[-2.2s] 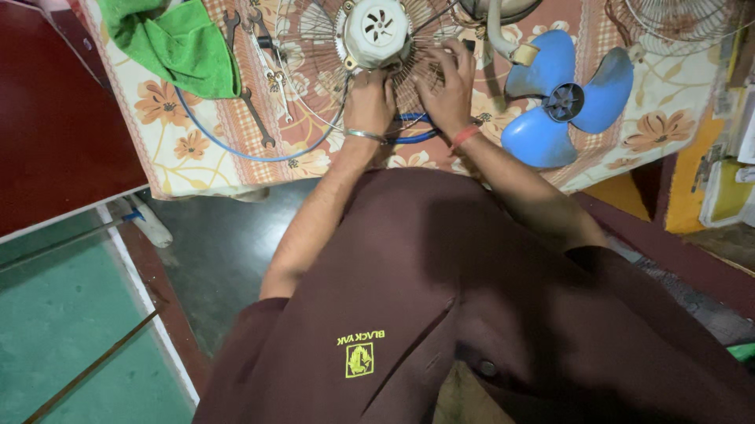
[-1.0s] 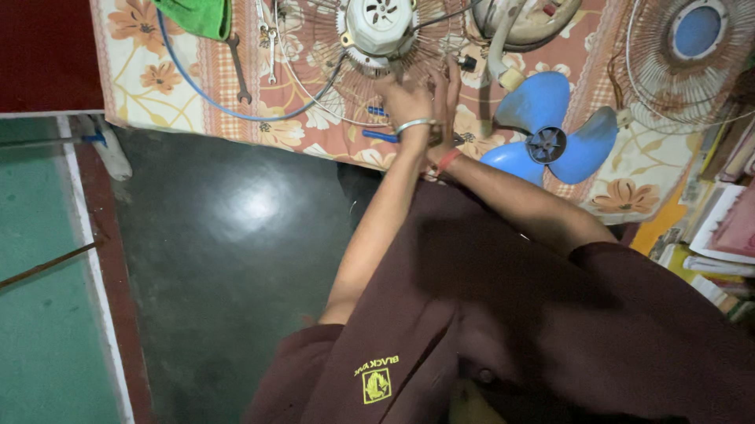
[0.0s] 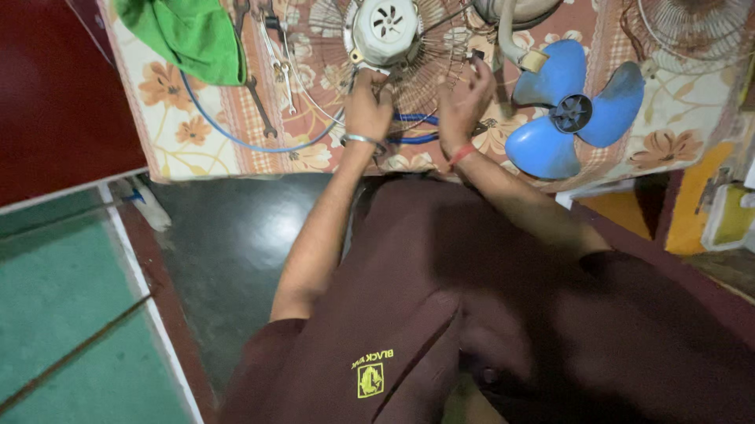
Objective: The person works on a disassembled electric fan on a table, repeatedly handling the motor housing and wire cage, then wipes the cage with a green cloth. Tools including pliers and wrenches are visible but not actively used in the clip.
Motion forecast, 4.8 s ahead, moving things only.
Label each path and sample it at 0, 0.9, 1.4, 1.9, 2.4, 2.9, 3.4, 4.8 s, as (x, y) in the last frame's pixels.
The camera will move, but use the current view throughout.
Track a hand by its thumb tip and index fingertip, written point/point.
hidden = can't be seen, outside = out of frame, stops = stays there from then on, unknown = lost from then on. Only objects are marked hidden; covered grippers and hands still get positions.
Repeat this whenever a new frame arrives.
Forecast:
white fan motor with wire cage: (385, 33) (396, 34) (404, 34) (402, 35) (399, 32) (395, 34) (391, 32) (338, 7)
left hand: (384, 87)/(379, 74) (393, 75)/(390, 77) (400, 76)/(394, 81) (397, 71)/(391, 74) (391, 72)/(387, 82) (399, 83)/(407, 88) (414, 79)/(420, 79) (315, 88)/(334, 53)
right hand: (441, 85)/(473, 64) (466, 60)/(431, 58) (474, 54)/(438, 58) (472, 55)/(435, 55) (467, 55)/(434, 55) (464, 60)/(426, 62) (466, 56)/(424, 61) (310, 105)/(282, 33)

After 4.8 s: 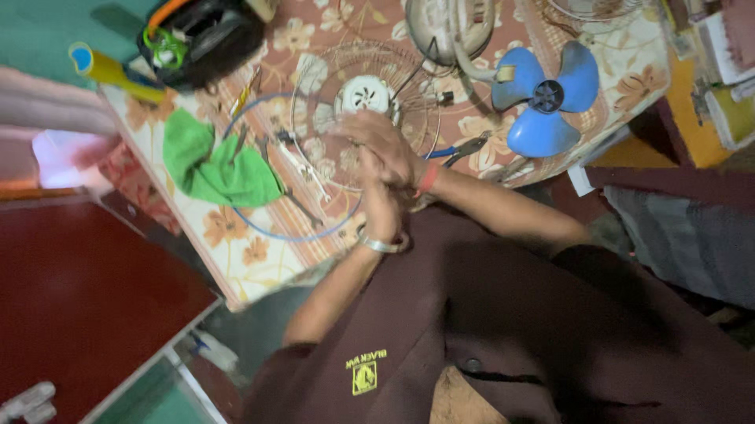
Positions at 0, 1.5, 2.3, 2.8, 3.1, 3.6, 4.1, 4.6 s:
white fan motor with wire cage: (366, 108) (366, 108) (364, 101) (353, 38) (356, 10) (359, 99) (375, 82) (376, 75)
left hand: (368, 163)/(369, 134) (448, 147)/(415, 89) (291, 132)/(301, 136) (256, 62)/(266, 76) outside/(249, 13) (284, 16)/(273, 30) outside/(308, 1) (326, 11)/outside
right hand: (373, 174)/(339, 135) (447, 75)/(390, 82) (429, 114)/(409, 90) (423, 41)/(415, 24) (449, 6)/outside (438, 65)/(425, 74) (444, 69)/(431, 75) (451, 57)/(440, 60)

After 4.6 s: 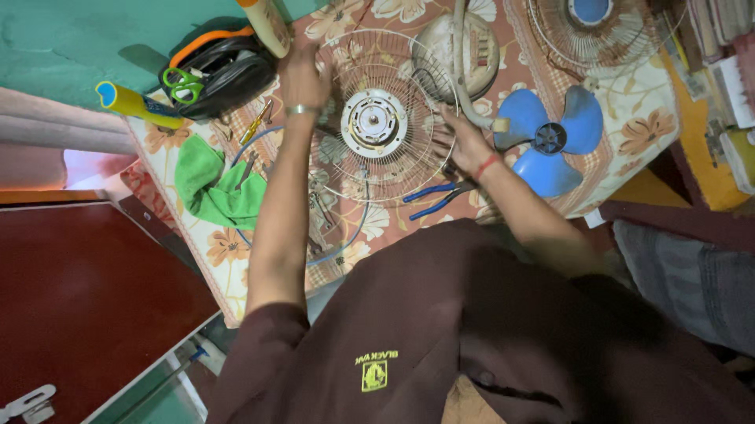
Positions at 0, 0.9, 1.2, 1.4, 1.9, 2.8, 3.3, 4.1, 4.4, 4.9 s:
white fan motor with wire cage: (374, 121) (389, 135) (387, 137) (387, 137) (384, 139) (388, 150) (384, 152) stops
beige fan base with curved support arms: (455, 57) (492, 64) (487, 81) stops
left hand: (330, 62)/(317, 47) (416, 213)/(415, 199) (416, 214)/(414, 202) (424, 196)/(402, 168) (406, 170)/(387, 137) (387, 151)/(382, 147) (381, 155)/(382, 150) (380, 152)/(379, 146) (385, 147)/(374, 139) (384, 151)/(372, 148)
right hand: (447, 110)/(437, 111) (549, 94)/(555, 92) (480, 145)/(500, 136) (438, 158)/(449, 134) (409, 154)/(409, 122) (398, 162)/(395, 129) (396, 175)/(393, 128) stops

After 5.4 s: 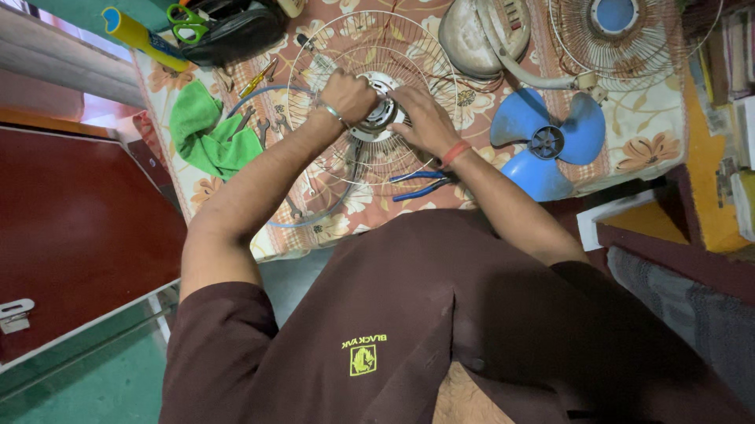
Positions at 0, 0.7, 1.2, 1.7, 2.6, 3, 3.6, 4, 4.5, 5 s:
left hand: (375, 102)/(363, 99) (377, 77)/(374, 73) (429, 142)/(443, 78) (382, 83)/(372, 85) (387, 110)/(405, 59) (423, 159)/(409, 141) (396, 109)/(394, 98) (390, 109)/(390, 100) (436, 130)/(432, 98) (383, 104)/(418, 115)
right hand: (392, 130)/(392, 92) (391, 110)/(401, 75) (438, 76)/(406, 56) (484, 92)/(462, 98) (405, 130)/(412, 100) (413, 181)/(400, 164) (468, 133)/(464, 127) (468, 124)/(461, 124) (445, 131)/(399, 140) (411, 183)/(396, 161)

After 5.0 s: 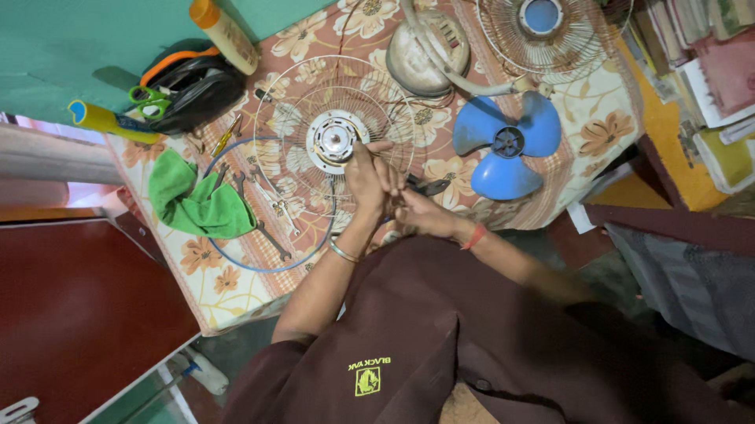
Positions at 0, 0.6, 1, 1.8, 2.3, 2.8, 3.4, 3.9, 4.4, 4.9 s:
left hand: (357, 143)/(392, 147) (311, 136)/(342, 122) (392, 173)/(408, 162) (295, 156)/(260, 154) (293, 151)/(261, 146) (290, 150)/(259, 146) (285, 150)/(271, 152) (298, 153)/(255, 152) (348, 140)/(343, 135) (346, 137)/(340, 135)
right hand: (396, 211)/(381, 191) (384, 224)/(373, 159) (399, 165)/(399, 124) (426, 135)/(441, 112) (410, 116)/(430, 74) (430, 59)/(394, 31) (402, 119)/(396, 123) (406, 135)/(402, 138) (407, 145)/(405, 144) (414, 139)/(421, 132)

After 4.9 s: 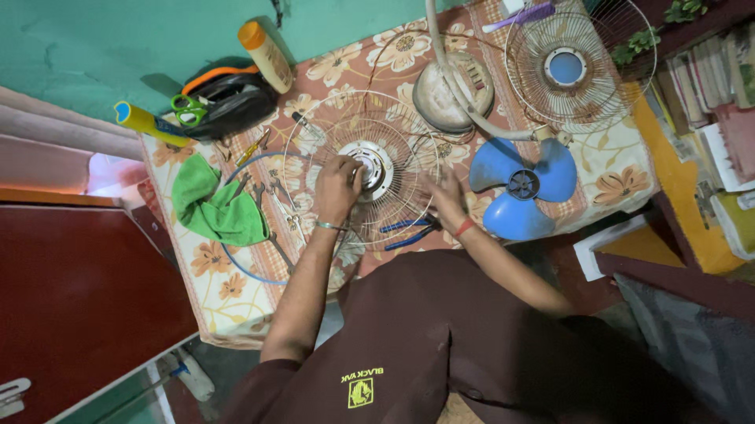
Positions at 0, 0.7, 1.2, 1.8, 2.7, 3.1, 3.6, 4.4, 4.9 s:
white fan motor with wire cage: (363, 170) (370, 173) (376, 168) (361, 159) (359, 147) (364, 160) stops
green cloth: (216, 205) (216, 205) (228, 197) (185, 202) (139, 205) (284, 147) (366, 162) (371, 166) (368, 161)
left hand: (363, 168)/(357, 166) (322, 157)/(301, 148) (218, 204)/(205, 202) (136, 215)/(148, 217) (101, 250)/(103, 240) (263, 157)/(261, 150) (357, 176)/(355, 153) (356, 163)/(353, 152) (357, 165)/(357, 150)
right hand: (426, 176)/(434, 170) (418, 166)/(423, 141) (429, 164)/(436, 144) (396, 167)/(394, 152) (388, 145)/(386, 131) (368, 145)/(351, 140) (358, 176)/(349, 164) (366, 161)/(362, 149) (362, 162)/(359, 152)

